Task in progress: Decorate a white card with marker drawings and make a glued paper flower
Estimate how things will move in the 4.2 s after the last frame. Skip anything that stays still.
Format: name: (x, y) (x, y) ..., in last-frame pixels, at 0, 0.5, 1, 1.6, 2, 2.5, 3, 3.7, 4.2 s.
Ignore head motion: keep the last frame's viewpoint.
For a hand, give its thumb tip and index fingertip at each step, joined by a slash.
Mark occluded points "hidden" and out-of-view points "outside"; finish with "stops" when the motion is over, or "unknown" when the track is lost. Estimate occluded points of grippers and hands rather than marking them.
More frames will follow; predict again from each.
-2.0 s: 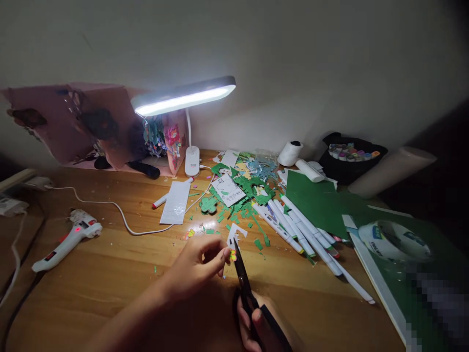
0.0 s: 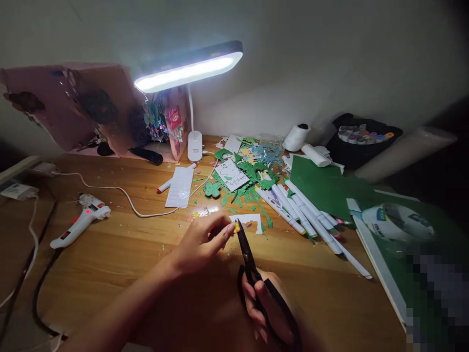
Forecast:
black scissors: (251, 270) (251, 269) (250, 268) (250, 269) (251, 268) (250, 270) (250, 271) (251, 269) (258, 261)
small yellow paper cutout: (237, 228) (241, 235) (242, 242) (239, 237) (238, 236) (236, 236) (235, 234) (238, 231) (197, 219)
white paper scrap: (249, 220) (254, 222) (253, 222) (247, 221) (249, 224) (250, 231) (250, 232) (251, 230) (236, 235)
left hand: (236, 227)/(231, 241) (243, 235)/(237, 249) (247, 244)/(238, 260) (244, 238)/(230, 255) (243, 235)/(227, 251) (238, 232)/(222, 247) (237, 229)/(222, 245) (241, 228)/(231, 242) (200, 217)/(197, 219)
right hand: (257, 280)/(246, 298) (264, 286)/(242, 297) (265, 280)/(242, 295) (259, 275)/(240, 296) (259, 275)/(242, 294) (257, 277)/(242, 293) (257, 279)/(242, 293) (256, 277)/(242, 293) (268, 264)/(250, 284)

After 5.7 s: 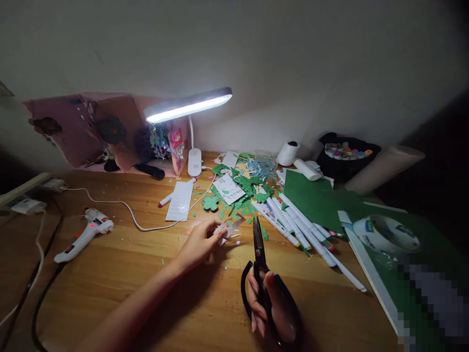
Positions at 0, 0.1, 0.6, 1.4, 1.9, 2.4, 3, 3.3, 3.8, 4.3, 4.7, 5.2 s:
black scissors: (262, 267) (261, 265) (275, 239) (303, 229) (267, 233) (273, 227) (269, 231) stops
small yellow paper cutout: hidden hidden (194, 230) (194, 230) (194, 230) (194, 230) (195, 232) (196, 233) (197, 235) (190, 240) (180, 258) (119, 197)
white paper scrap: (230, 231) (229, 229) (241, 259) hidden hidden hidden hidden hidden hidden hidden hidden hidden
green paper flower: (211, 202) (211, 202) (211, 202) (211, 202) (215, 202) (227, 237) (234, 268) (234, 268) (234, 268) (234, 268) (234, 276) (238, 268)
left hand: (227, 229)/(228, 231) (230, 230)/(229, 231) (247, 263)/(235, 270) (221, 227)/(225, 217) (219, 209)/(218, 194) (231, 247)/(234, 226) (213, 245)/(213, 235) (203, 241)/(204, 235) (199, 235)/(201, 234) (186, 238)/(188, 229) (169, 260)/(164, 254) (117, 199)/(110, 181)
right hand: (268, 272)/(253, 291) (268, 269)/(252, 290) (250, 248)/(260, 248) (290, 218)/(290, 230) (267, 241)/(267, 234) (270, 234)/(272, 229) (273, 234)/(273, 230) (253, 257)/(252, 260) (254, 258)/(253, 262) (248, 262)/(246, 264) (235, 295)/(231, 256) (237, 281)/(233, 257)

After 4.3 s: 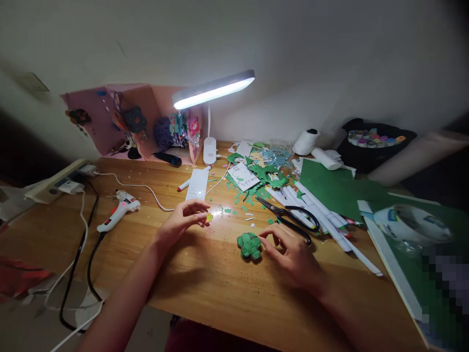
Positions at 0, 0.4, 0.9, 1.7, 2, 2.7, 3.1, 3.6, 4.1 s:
small yellow paper cutout: (209, 218) (208, 223) (161, 168) (216, 211) stops
white hot glue gun: (122, 208) (122, 208) (122, 208) (122, 208) (122, 208) (120, 209) (181, 228) (172, 223) (118, 217)
left hand: (206, 215)/(207, 209) (200, 224)/(199, 216) (166, 165)/(157, 152) (223, 210)/(219, 208) (215, 200)/(211, 200) (122, 219)/(114, 221) (180, 256)/(171, 260) (180, 252)/(169, 251) (125, 233)/(115, 233)
right hand: (263, 240)/(261, 242) (251, 265)/(246, 233) (251, 256)/(248, 235) (249, 255)/(251, 231) (256, 258)/(253, 233) (270, 231)/(277, 208) (265, 283)/(254, 269) (268, 274)/(266, 241) (261, 249)/(251, 232)

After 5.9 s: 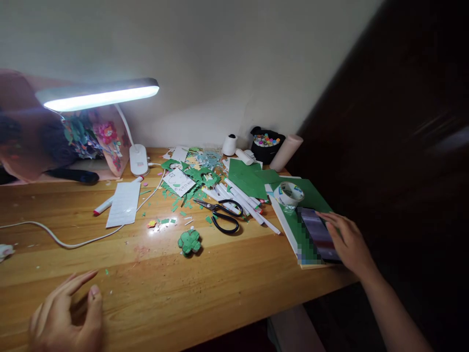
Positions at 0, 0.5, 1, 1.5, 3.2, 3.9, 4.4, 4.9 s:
white hot glue gun: (4, 252) (4, 252) (4, 252) hidden (244, 259) (240, 258) (241, 258) (234, 259)
left hand: (97, 289)/(93, 275) (101, 288)/(102, 275) (45, 289)/(39, 283) unknown
right hand: (327, 225)/(318, 214) (320, 227)/(312, 218) (276, 244)/(276, 233) (227, 279)/(218, 275) (231, 273)/(226, 281) (230, 274)/(223, 282) (228, 271)/(224, 272) (222, 273)/(220, 270)

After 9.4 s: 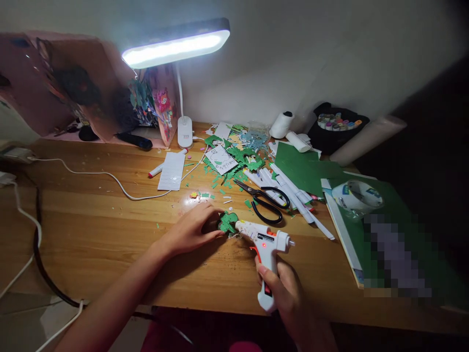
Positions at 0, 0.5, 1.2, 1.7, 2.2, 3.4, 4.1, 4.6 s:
white hot glue gun: (266, 243) (270, 247) (278, 257) (227, 251) (60, 208) (68, 205) stops
left hand: (223, 233)/(227, 217) (223, 234)/(227, 217) (218, 237)/(214, 220) (206, 302)/(205, 288) (61, 239)/(59, 238) (188, 199)/(186, 194) (188, 191)/(189, 194) (192, 196)/(189, 196)
right hand: (259, 260)/(256, 273) (260, 261)/(253, 263) (266, 273)/(258, 270) (220, 290)/(214, 283) (280, 259)/(270, 261) (227, 237)/(227, 212) stops

